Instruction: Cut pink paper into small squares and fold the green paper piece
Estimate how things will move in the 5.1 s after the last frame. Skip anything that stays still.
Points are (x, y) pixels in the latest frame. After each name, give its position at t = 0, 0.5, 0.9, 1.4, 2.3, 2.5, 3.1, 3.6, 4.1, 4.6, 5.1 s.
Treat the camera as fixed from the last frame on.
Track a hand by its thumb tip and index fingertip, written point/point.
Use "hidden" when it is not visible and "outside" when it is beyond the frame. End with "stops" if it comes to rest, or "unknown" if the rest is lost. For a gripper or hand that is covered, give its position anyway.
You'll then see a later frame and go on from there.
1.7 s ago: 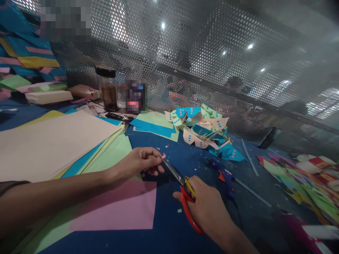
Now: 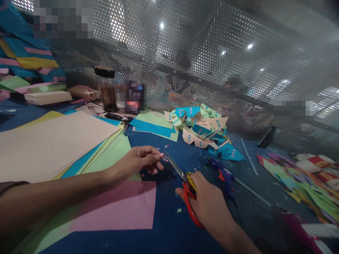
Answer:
right hand: (177, 188)/(188, 187) (175, 191)/(188, 191) (175, 193)/(187, 193) (176, 190)/(188, 194) (178, 188)/(188, 191) (176, 189)/(187, 188) (176, 190)/(187, 193) (177, 189)/(187, 194) (178, 188)/(188, 196) (179, 189)/(189, 193) (177, 188)/(188, 190)

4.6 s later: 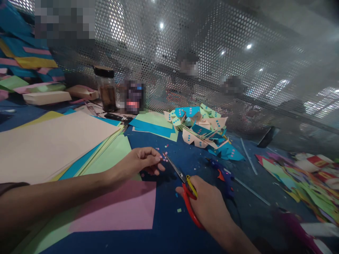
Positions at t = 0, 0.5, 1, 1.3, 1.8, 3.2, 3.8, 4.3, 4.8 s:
narrow pink paper strip: (160, 157) (160, 157) (167, 181) (168, 191) (172, 190) (159, 156) (159, 159) stops
left hand: (164, 157)/(161, 162) (165, 157)/(160, 162) (171, 180)/(166, 182) (170, 191)/(167, 193) (172, 190)/(167, 193) (160, 159)/(159, 159) (162, 160)/(159, 161) stops
right hand: (179, 189)/(189, 193) (177, 188)/(187, 190) (173, 187)/(177, 191) (168, 194)/(172, 194) (174, 190)/(177, 193) (180, 188)/(188, 189) (178, 191)/(187, 192) (180, 190)/(187, 194) (181, 189)/(189, 196)

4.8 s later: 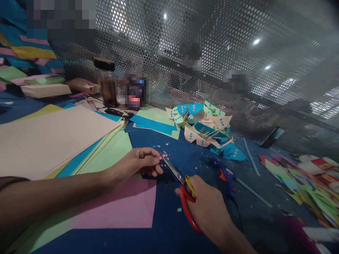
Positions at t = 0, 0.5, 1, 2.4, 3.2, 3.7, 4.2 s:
right hand: (181, 188)/(189, 195) (180, 190)/(189, 195) (179, 188)/(186, 187) (179, 190)/(186, 194) (180, 190)/(188, 195) (180, 188)/(189, 192) (180, 188)/(186, 187)

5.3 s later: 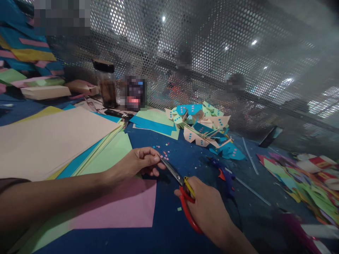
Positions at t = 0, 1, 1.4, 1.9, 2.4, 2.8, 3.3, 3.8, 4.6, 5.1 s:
right hand: (179, 191)/(186, 194) (181, 188)/(189, 193) (182, 188)/(189, 194) (180, 187)/(187, 186) (178, 188)/(186, 192) (179, 190)/(187, 193) (179, 190)/(186, 193) (180, 189)/(187, 194) (179, 186)/(186, 189) (179, 186)/(186, 190)

